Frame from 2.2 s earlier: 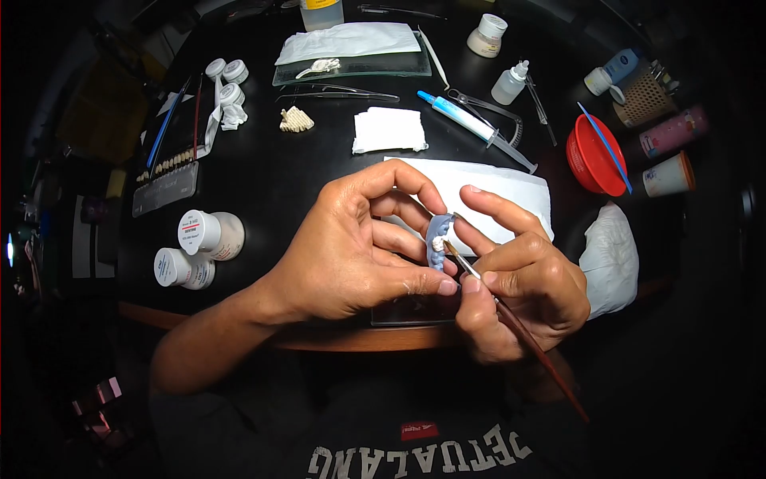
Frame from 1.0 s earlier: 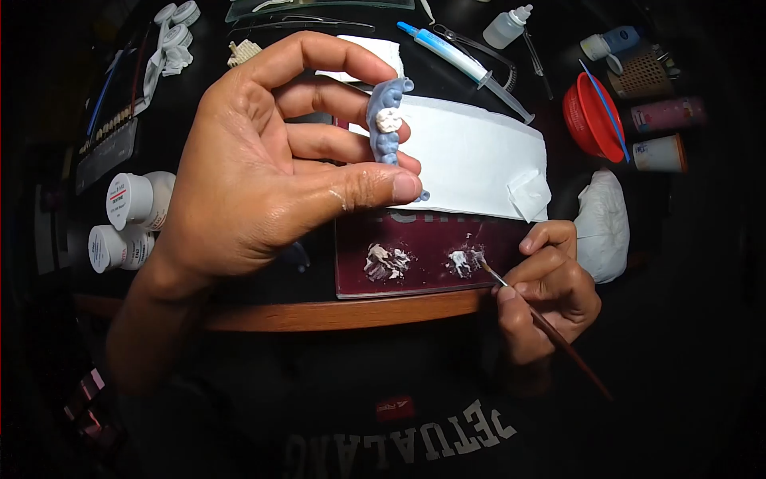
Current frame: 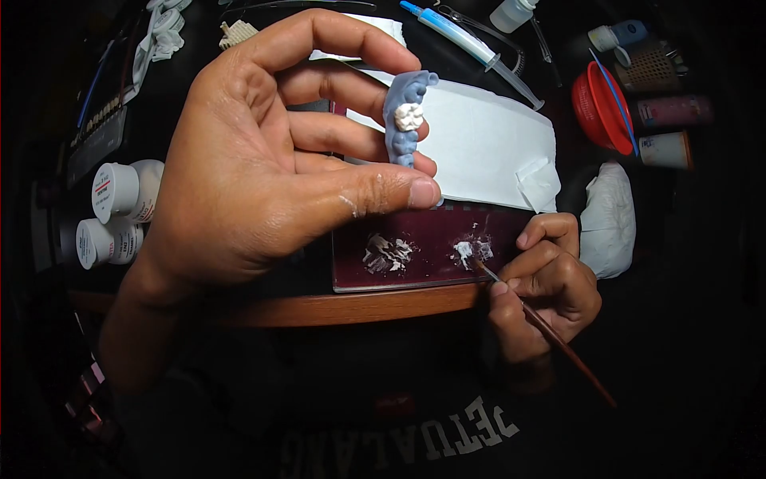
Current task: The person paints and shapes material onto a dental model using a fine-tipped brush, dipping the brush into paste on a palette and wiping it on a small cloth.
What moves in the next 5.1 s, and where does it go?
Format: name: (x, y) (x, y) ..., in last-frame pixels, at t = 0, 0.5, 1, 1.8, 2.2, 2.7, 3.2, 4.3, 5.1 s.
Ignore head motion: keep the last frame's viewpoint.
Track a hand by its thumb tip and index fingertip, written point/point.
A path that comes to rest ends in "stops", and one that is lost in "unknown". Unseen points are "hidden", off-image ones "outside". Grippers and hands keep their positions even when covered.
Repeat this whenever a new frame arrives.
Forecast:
blue dental model with white tooth: (406, 123) (408, 126) (409, 130) (419, 158) (411, 163) (407, 158) (406, 159) (405, 161) (415, 161)
fine brush with reddish-brown handle: (546, 328) (545, 327) (544, 331) (520, 314) (508, 307) (508, 306) (500, 298) (500, 302) (548, 302)
left hand: (392, 184)/(386, 70) (416, 190)/(405, 66) (419, 193)/(412, 67) (434, 219)/(424, 97) (430, 216)/(409, 96) (425, 212)/(418, 88) (426, 211)/(415, 88) (426, 212)/(416, 92) (431, 224)/(434, 97)
right hand: (500, 282)/(526, 297) (500, 280)/(525, 295) (498, 282)/(524, 295) (460, 263)/(508, 249) (443, 249)/(486, 240) (452, 245)/(489, 238) (441, 244)/(471, 243) (437, 247)/(468, 245) (497, 255)/(551, 248)

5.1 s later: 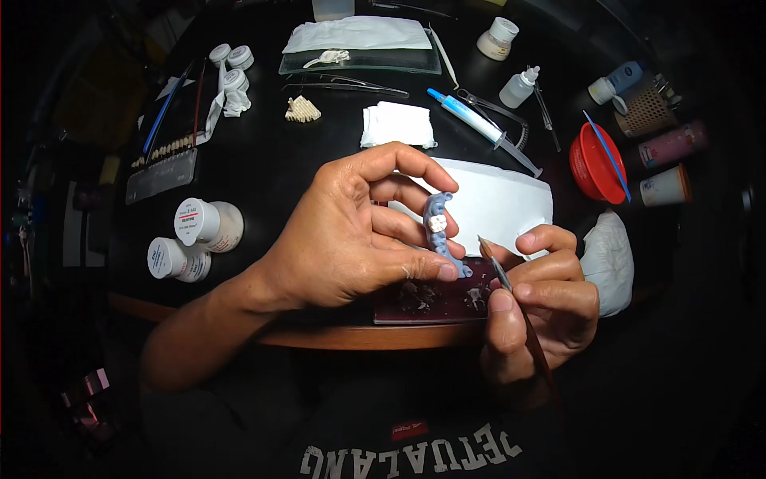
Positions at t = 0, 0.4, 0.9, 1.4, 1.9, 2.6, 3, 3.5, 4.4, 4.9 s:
blue dental model with white tooth: (437, 230) (439, 227) (434, 223) (436, 219) (426, 209) (437, 214) (428, 218) stops
fine brush with reddish-brown handle: (523, 319) (620, 282) (654, 196) (659, 312) (497, 377) (508, 331) (520, 314) (519, 302) stops
left hand: (446, 271)/(450, 186) (447, 270)/(454, 183) (450, 267)/(449, 180) (451, 262)/(450, 176) (447, 255)/(440, 166) (447, 260)/(451, 172) (445, 250)/(436, 175) stops
right hand: (489, 290)/(520, 282) (600, 234)/(620, 233) (624, 184)/(626, 186) (642, 297)/(648, 297) (457, 343)/(474, 339) (473, 304)/(488, 288) (477, 276)/(494, 264) (474, 269)/(496, 256) (470, 270)/(488, 265) (470, 270)/(487, 261)

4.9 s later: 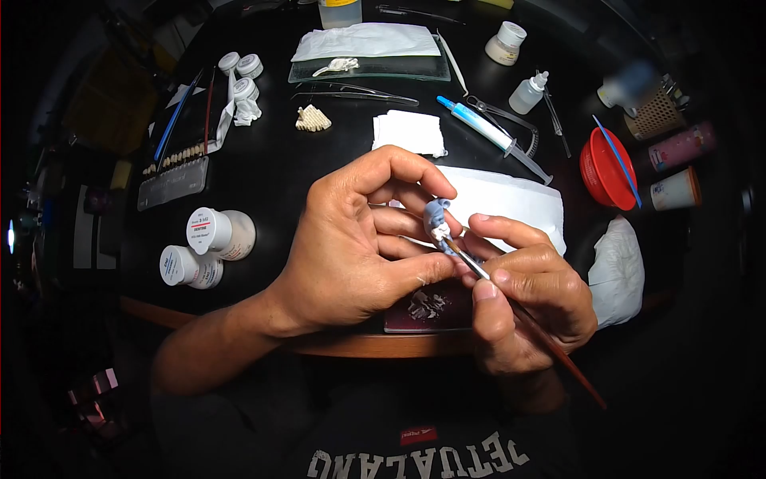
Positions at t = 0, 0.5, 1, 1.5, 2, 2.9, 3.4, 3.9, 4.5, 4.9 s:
blue dental model with white tooth: (439, 230) (440, 229) (443, 232) (448, 235) (448, 235) (449, 236) (450, 236) (450, 236) (450, 243) (448, 245)
fine brush with reddish-brown handle: (524, 316) (525, 316) (532, 320) (541, 309) (541, 310) (542, 313) (540, 313) (541, 313) (550, 306) (566, 300)
left hand: (454, 265)/(444, 188) (456, 264)/(445, 188) (453, 266)/(451, 189) (448, 268)/(464, 193) (450, 267)/(467, 195) unknown
right hand: (479, 281)/(496, 273) (479, 281)/(496, 273) (489, 284)/(507, 276) (503, 281)/(511, 269) (501, 278)/(505, 267) (491, 284)/(508, 272) (492, 283)/(508, 270) (493, 282)/(507, 271) (512, 282)/(526, 265) (521, 283)/(533, 265)

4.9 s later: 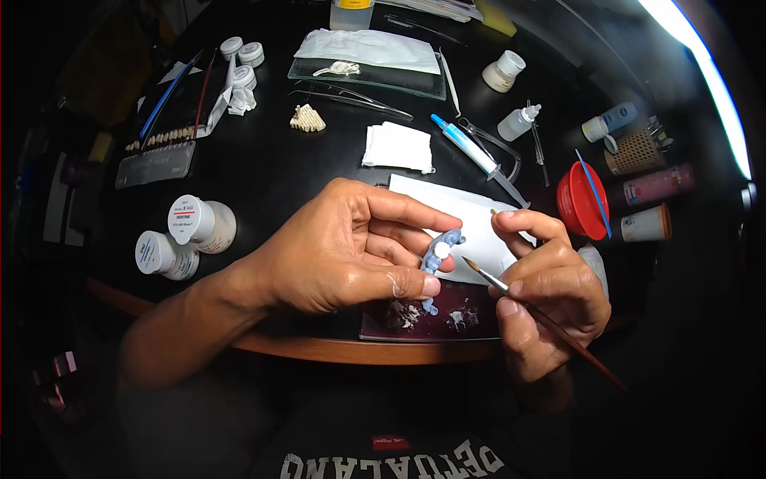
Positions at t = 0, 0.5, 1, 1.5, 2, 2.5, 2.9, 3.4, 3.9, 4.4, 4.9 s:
blue dental model with white tooth: (433, 260) (434, 264) (432, 264) (432, 263) (432, 264) (430, 265) (431, 266) (433, 266) (426, 230) (462, 241) (480, 247)
fine brush with reddish-brown handle: (542, 317) (505, 340) (499, 343) (496, 344) (495, 342) (505, 344) (503, 342) (508, 340) (508, 320) (544, 297) (560, 303)
left hand: (427, 291)/(450, 227) (422, 293)/(451, 235) (419, 295)/(447, 239) (417, 294)/(445, 239) (419, 294)/(444, 240) (418, 292)/(446, 240) (417, 291)/(446, 242) (422, 297)/(447, 241) (442, 274)/(423, 199) (424, 209)/(431, 206) (433, 264)/(444, 226)
right hand: (500, 300)/(515, 284) (464, 304)/(485, 309) (451, 309)/(478, 314) (447, 308)/(475, 313) (446, 309)/(473, 311) (459, 307)/(485, 314) (459, 305)/(484, 313) (468, 303)/(486, 307) (454, 287)/(480, 267) (490, 268)/(528, 246) (536, 289)/(565, 256)

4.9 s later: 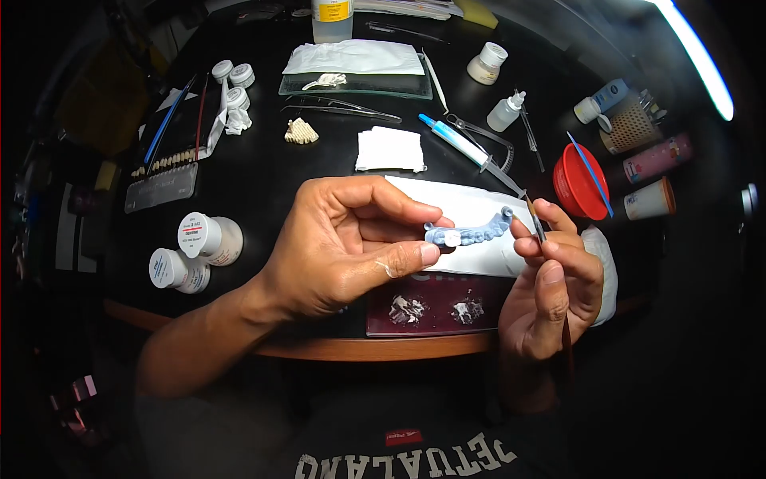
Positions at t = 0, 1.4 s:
fine brush with reddish-brown handle: (557, 283) (513, 322)
right hand: (531, 271)/(555, 235) (479, 295)/(488, 285)

